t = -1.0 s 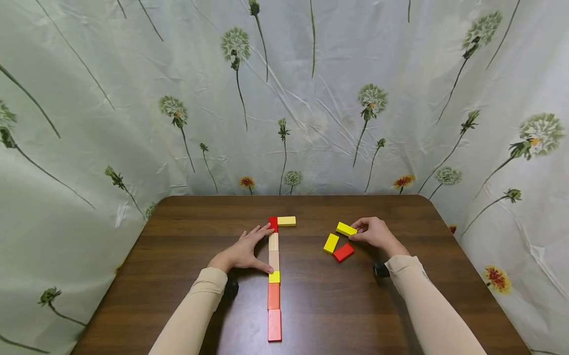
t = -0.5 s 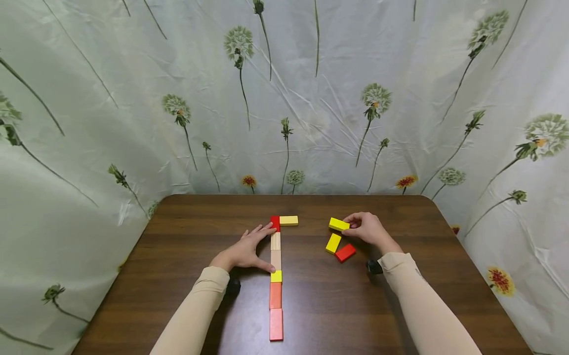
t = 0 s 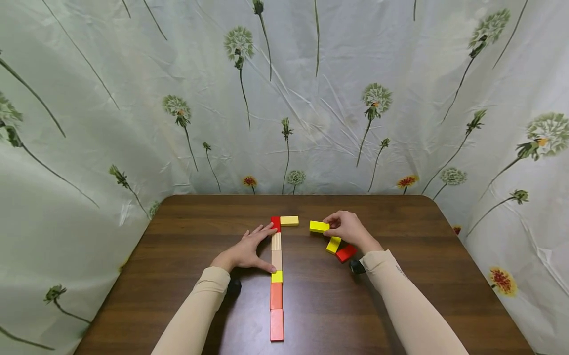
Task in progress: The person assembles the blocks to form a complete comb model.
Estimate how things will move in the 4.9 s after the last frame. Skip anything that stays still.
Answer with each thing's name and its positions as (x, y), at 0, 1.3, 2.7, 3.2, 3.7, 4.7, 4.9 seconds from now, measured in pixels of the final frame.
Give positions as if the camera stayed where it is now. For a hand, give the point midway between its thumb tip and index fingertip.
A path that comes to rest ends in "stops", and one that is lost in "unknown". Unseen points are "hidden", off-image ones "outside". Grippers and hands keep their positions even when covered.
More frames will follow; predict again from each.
yellow rectangular block: (319, 227) (291, 234) stops
right hand: (322, 230) (293, 237) (293, 238) (293, 238) (305, 237) (331, 243) (332, 243)

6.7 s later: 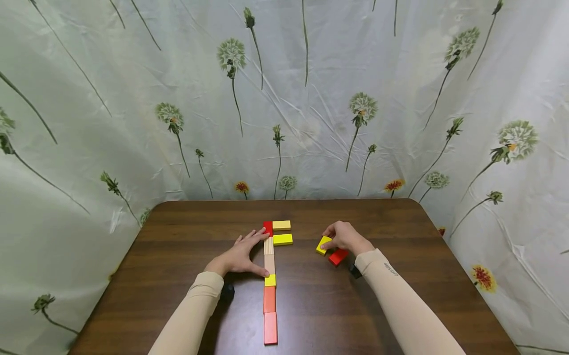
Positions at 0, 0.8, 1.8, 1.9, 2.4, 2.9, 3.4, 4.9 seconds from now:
yellow rectangular block: (325, 245) (323, 243) (323, 245) (322, 244) (318, 243) (306, 248) (292, 251) (285, 255)
right hand: (321, 244) (321, 243) (326, 245) (325, 246) (322, 246) (310, 251) (296, 255) (289, 258)

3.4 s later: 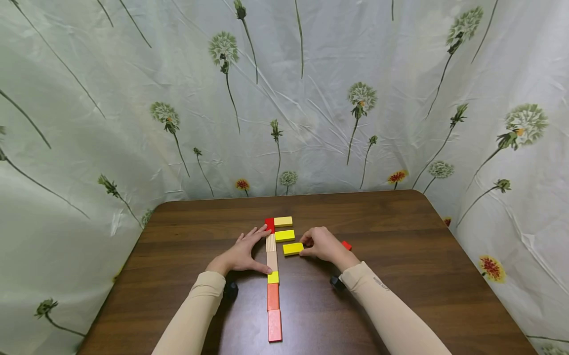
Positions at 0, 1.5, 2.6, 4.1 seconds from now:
right hand: (298, 252) (290, 256) (313, 250) (348, 255)

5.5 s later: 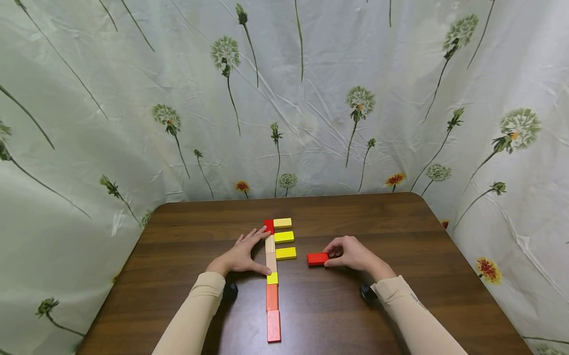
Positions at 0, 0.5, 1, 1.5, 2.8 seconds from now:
red rectangular block: (318, 259) (305, 263) (294, 265) (289, 266) (286, 268)
right hand: (323, 262) (310, 266) (298, 269) (293, 270) (291, 272)

